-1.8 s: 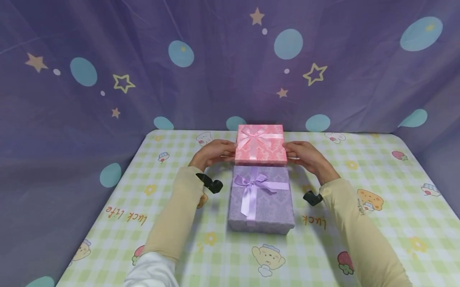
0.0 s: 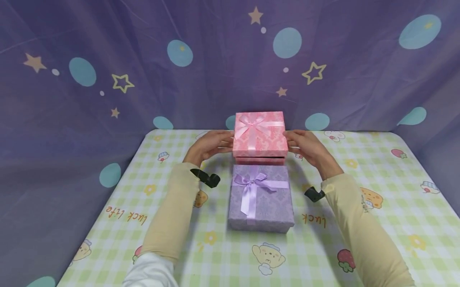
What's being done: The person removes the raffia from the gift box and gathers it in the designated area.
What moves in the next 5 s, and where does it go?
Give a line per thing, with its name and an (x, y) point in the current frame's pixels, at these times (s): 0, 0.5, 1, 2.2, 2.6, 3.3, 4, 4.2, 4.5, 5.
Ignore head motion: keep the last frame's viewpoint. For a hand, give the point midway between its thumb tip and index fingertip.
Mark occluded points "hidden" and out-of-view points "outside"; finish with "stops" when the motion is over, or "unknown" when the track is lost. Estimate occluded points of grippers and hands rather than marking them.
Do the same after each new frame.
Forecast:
pink gift box lid: (260, 134) (262, 126) (262, 121) (256, 121) (250, 121) (232, 122) (211, 130) (207, 131) (202, 132) (195, 138)
left hand: (230, 136) (231, 127) (230, 122) (223, 117) (220, 119) (202, 120) (184, 129) (180, 130) (175, 132) (170, 139)
right hand: (278, 133) (282, 124) (283, 121) (279, 117) (273, 119) (253, 119) (230, 127) (225, 128) (218, 130) (209, 135)

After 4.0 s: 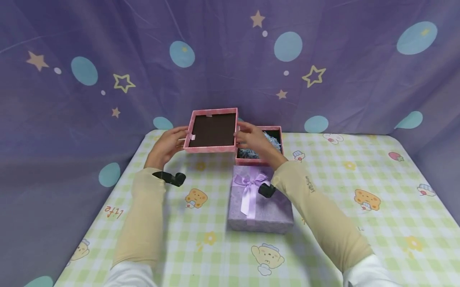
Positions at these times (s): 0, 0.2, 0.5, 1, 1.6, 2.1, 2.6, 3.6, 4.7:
pink gift box lid: (212, 131) (208, 131) (202, 133) (195, 139) (195, 148) (195, 150) stops
left hand: (184, 129) (181, 130) (176, 132) (170, 140) (171, 147) (170, 151) (168, 149) (190, 122) (232, 139)
right hand: (230, 128) (226, 129) (219, 131) (210, 136) (209, 146) (210, 150) (208, 150) (219, 117) (251, 129)

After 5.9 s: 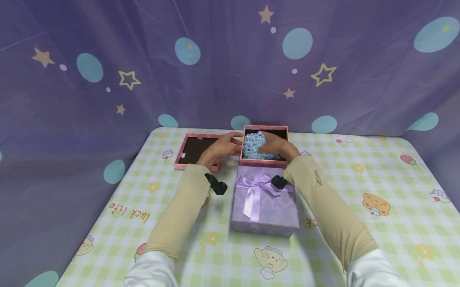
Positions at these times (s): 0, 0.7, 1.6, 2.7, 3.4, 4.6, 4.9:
bunch of light blue raffia: (259, 145) (265, 141) (274, 127) (311, 122) (328, 128) (330, 154) (329, 156)
right hand: (254, 140) (262, 129) (277, 110) (315, 107) (333, 113) (335, 140) (333, 142)

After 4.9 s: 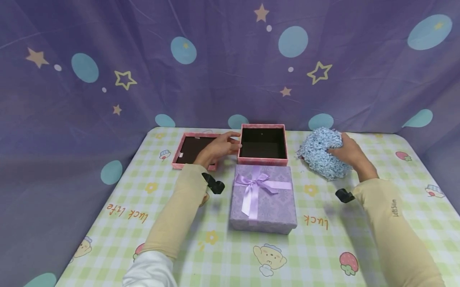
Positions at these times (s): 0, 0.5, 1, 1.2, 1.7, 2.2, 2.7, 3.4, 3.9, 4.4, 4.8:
left hand: (236, 141) (236, 142) (232, 148) (232, 154) (233, 166) (233, 172) stops
right hand: (329, 140) (335, 129) (328, 127) (318, 132) (292, 162) (284, 178) (284, 178) (284, 178) (284, 177) stops

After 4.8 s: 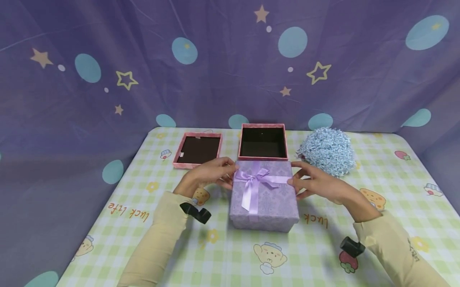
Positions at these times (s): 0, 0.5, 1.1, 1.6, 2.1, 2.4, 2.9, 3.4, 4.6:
purple gift box lid: (264, 191) (265, 189) (265, 183) (267, 167) (270, 147) (269, 139) (267, 136) (254, 144) (209, 162)
left hand: (233, 169) (232, 168) (232, 161) (232, 153) (231, 136) (231, 135) (227, 134) (217, 140) (176, 159)
right hand: (285, 173) (285, 171) (286, 163) (293, 150) (297, 143) (298, 140) (295, 144) (280, 147) (231, 169)

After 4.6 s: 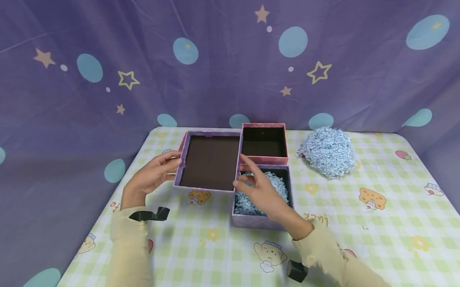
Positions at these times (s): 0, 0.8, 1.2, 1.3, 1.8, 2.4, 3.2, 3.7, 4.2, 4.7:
purple gift box lid: (209, 161) (190, 172) (185, 178) (184, 181) (184, 186) (184, 191) stops
left hand: (177, 158) (159, 169) (156, 175) (156, 176) (158, 182) (158, 187) (156, 189) (153, 178) (167, 162) (191, 156)
right hand: (231, 168) (209, 181) (201, 188) (200, 190) (199, 197) (197, 201) (199, 203) (194, 199) (188, 196) (212, 183)

